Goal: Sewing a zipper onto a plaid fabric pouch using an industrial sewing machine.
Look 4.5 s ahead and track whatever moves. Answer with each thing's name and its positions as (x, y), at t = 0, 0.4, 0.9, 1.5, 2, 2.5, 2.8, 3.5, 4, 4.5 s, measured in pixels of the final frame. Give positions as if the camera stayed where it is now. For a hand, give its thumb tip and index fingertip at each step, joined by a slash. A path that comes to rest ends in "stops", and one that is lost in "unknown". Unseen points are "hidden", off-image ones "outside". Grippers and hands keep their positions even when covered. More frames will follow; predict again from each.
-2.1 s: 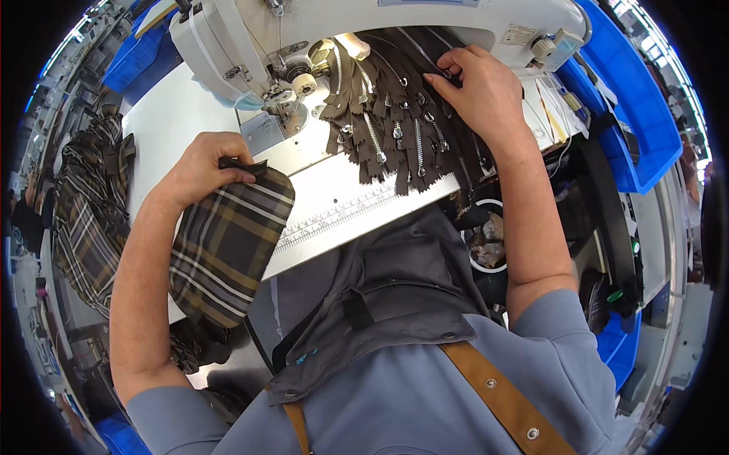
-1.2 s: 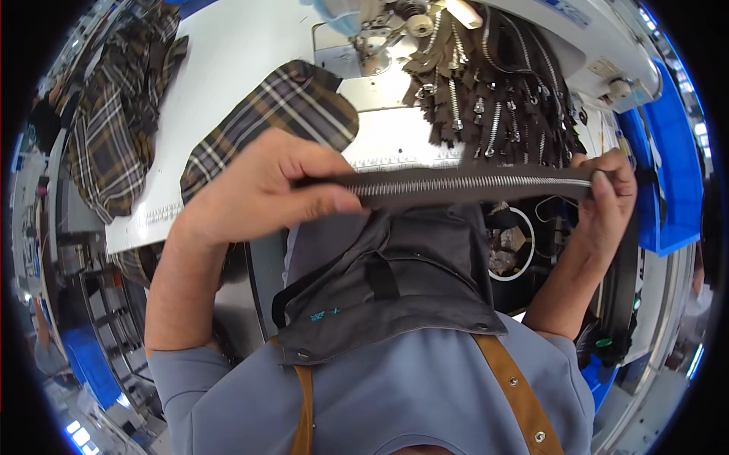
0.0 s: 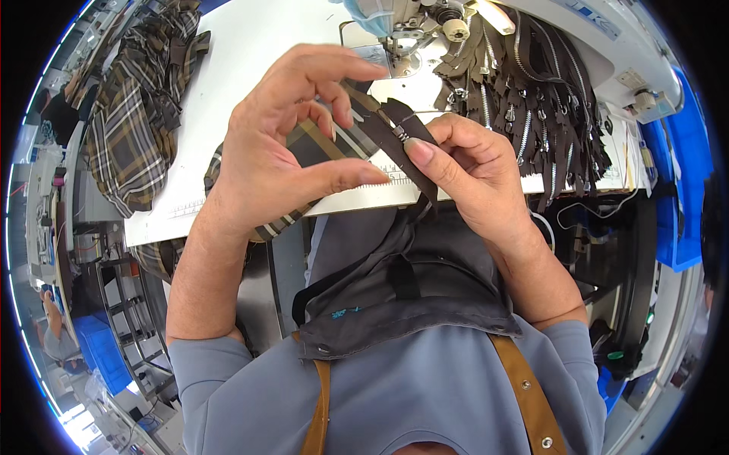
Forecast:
plaid fabric pouch panel: (313, 146) (313, 146) (320, 163) (317, 188) (320, 178) (337, 181) (334, 181) (335, 179) (334, 177) (309, 149)
brown zipper with metal teeth: (419, 165) (422, 162) (445, 146) (443, 170) (438, 173) (447, 143) (445, 142) (446, 178) (441, 175) (399, 179)
left hand: (379, 170)/(382, 89) (392, 126)/(391, 119) (367, 110)/(364, 96) (369, 116)/(367, 92) (370, 110)/(363, 102) (376, 116)/(371, 111) (368, 118)/(363, 117) (364, 128)/(361, 120) (366, 125)/(358, 122) (366, 109)/(352, 102)
right hand: (413, 151)/(405, 161) (419, 162)/(421, 169) (423, 115)/(427, 101) (393, 127)/(392, 124) (402, 113)/(402, 108) (400, 128)/(412, 125) (396, 127)/(410, 127) (394, 129)/(410, 134) (396, 129)/(410, 122) (407, 136)/(395, 127)

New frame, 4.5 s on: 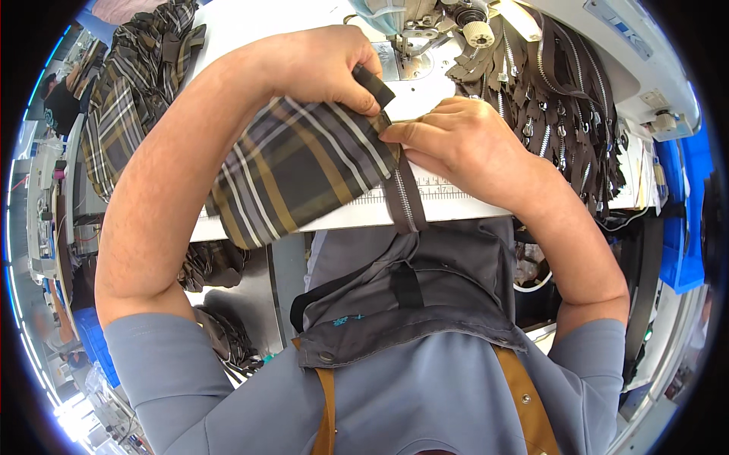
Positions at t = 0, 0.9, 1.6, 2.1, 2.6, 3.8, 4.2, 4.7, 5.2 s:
plaid fabric pouch panel: (305, 162) (327, 92) (290, 77) (291, 77) (292, 79) (290, 73) stops
brown zipper with metal teeth: (403, 193) (415, 151) (417, 157) (416, 152) (416, 155) (414, 153) (413, 156) (410, 157) (409, 162)
left hand: (369, 115)/(355, 105) (394, 49)/(405, 28) (393, 99)/(399, 69) (393, 104)/(401, 72) (392, 104)/(402, 73) (391, 100)/(401, 71) (392, 98)/(401, 70) (391, 98)/(397, 75) (384, 101)/(400, 71)
right hand: (414, 147)/(402, 137) (431, 91)/(424, 84) (431, 95)/(417, 79) unknown

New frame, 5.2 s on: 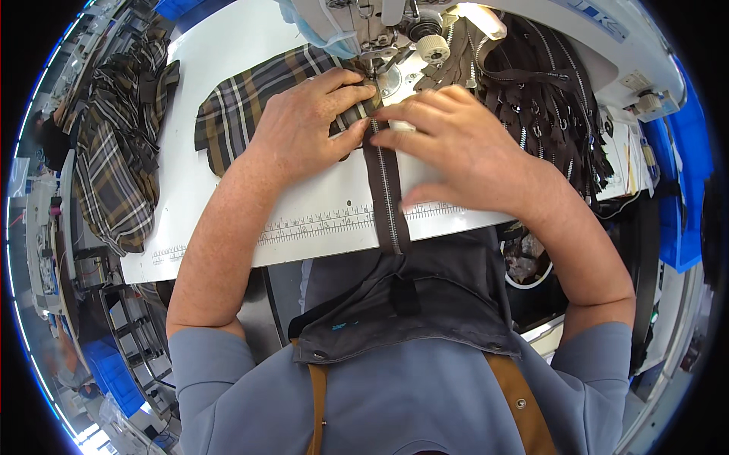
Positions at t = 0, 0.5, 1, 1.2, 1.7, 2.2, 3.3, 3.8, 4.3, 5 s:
plaid fabric pouch panel: (257, 102) (241, 73) (250, 62) (247, 69) (235, 97) (244, 120) (286, 96) (309, 130) (328, 135) (330, 134)
brown zipper with metal teeth: (385, 182) (365, 180) (362, 181) (362, 180) (354, 181) (352, 182) (370, 187) (371, 158) (388, 180) (390, 172)
left hand: (355, 123)/(368, 90) (341, 91)/(354, 81) (346, 111)/(367, 96) (341, 108)/(366, 96) (344, 102)/(367, 84) (355, 109)/(354, 102) (354, 119)/(361, 104) (304, 202)/(323, 180) (359, 201)/(379, 180) (368, 214)/(386, 189)
right hand: (406, 186)/(399, 138) (381, 148)/(383, 137) (386, 171)/(390, 161) (387, 173)/(391, 163) (385, 162)/(379, 143) (379, 165)/(380, 158) (382, 149)/(378, 139) (402, 216)/(385, 181) (396, 258)/(387, 233) (405, 269)/(397, 245)

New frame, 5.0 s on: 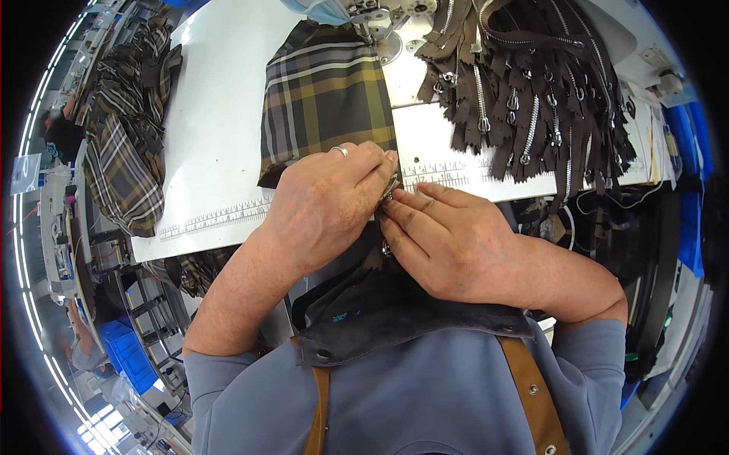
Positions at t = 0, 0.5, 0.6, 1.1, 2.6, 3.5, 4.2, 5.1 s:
plaid fabric pouch panel: (327, 105) (316, 91) (313, 77) (292, 48) (262, 45) (259, 46) (250, 63) (277, 54)
brown zipper with metal teeth: (391, 142) (385, 113) (381, 96) (376, 98) (371, 81) (364, 76) (368, 73) (368, 57)
left hand: (369, 187)/(387, 161) (365, 169)/(383, 140) (367, 153)/(383, 124) (364, 102)/(372, 81) (350, 75)/(362, 57) (343, 78)/(352, 65) (351, 73)/(354, 63) (361, 65)/(355, 57)
right hand: (407, 247)/(397, 220) (402, 218)/(391, 196) (399, 198)/(396, 184) (402, 145)/(404, 134) (372, 147)/(391, 98) (372, 142)/(394, 107) (371, 143)/(388, 91) (368, 137)/(385, 86)

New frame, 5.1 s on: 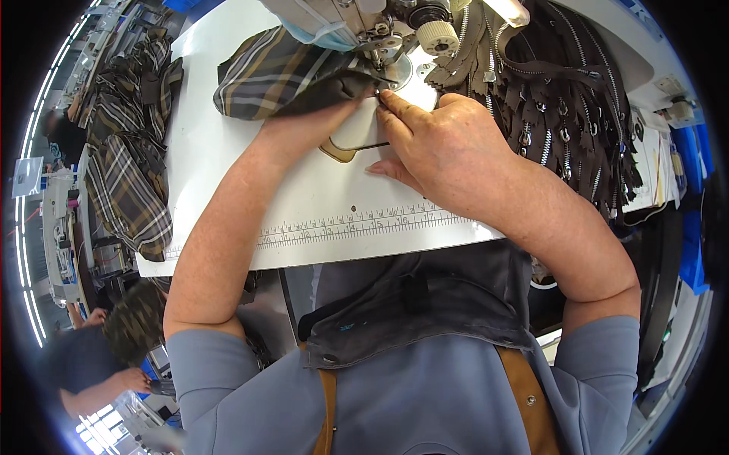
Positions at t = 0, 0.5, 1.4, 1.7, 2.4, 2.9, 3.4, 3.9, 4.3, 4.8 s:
plaid fabric pouch panel: (285, 75) (293, 64) (276, 69) (267, 70) (254, 82) (261, 83) (276, 84) (282, 85) (277, 88) (267, 92)
brown zipper with metal teeth: (382, 84) (373, 85) (374, 94) (392, 103) (384, 92) (386, 90) (388, 89) (388, 87) (388, 85) hidden
left hand: (374, 90)/(366, 78) (356, 83)/(346, 77) (353, 109)/(366, 92) (383, 107)/(383, 92) (372, 91)/(372, 82) (371, 97)/(375, 86) (357, 122)/(380, 97) (366, 123)/(386, 100) (365, 129)/(383, 104) (359, 116)/(387, 86)
right hand: (381, 169)/(399, 116) (387, 167)/(394, 113) (393, 186)/(399, 138) (402, 181)/(405, 131) (396, 175)/(405, 135) (397, 178)/(402, 136) (397, 190)/(398, 141) (394, 198)/(406, 147) (394, 203)/(409, 157) (389, 199)/(405, 151)

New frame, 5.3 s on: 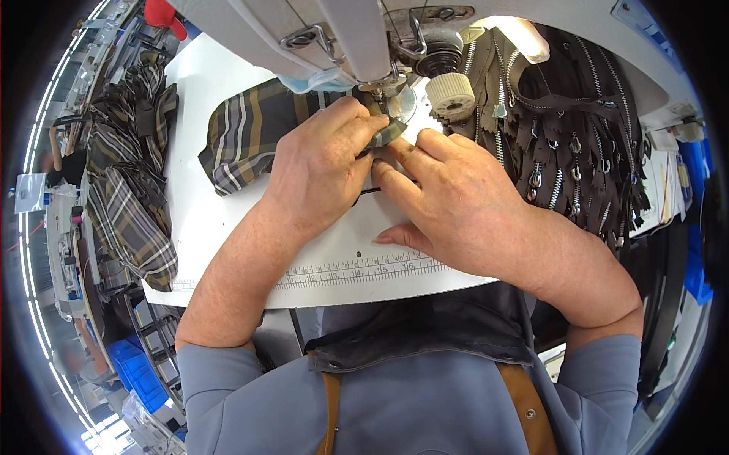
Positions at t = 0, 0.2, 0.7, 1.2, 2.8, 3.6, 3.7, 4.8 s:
plaid fabric pouch panel: (260, 127) (259, 123) (262, 116) (263, 112) (272, 118) (317, 383) (327, 390) (314, 398)
left hand: (359, 152)/(380, 121) (363, 149)/(383, 118) (367, 142)/(383, 112) (368, 139)/(378, 114) (348, 161)/(362, 131) (310, 372)/(314, 326) (315, 380)/(315, 335) (303, 372)/(283, 374)
right hand: (389, 232)/(407, 187) (401, 217)/(414, 185) (418, 141)/(441, 129) (440, 67)/(453, 78) (420, 105)/(431, 111) (391, 350)/(368, 376) (393, 353)/(374, 379) (357, 375)/(352, 346)

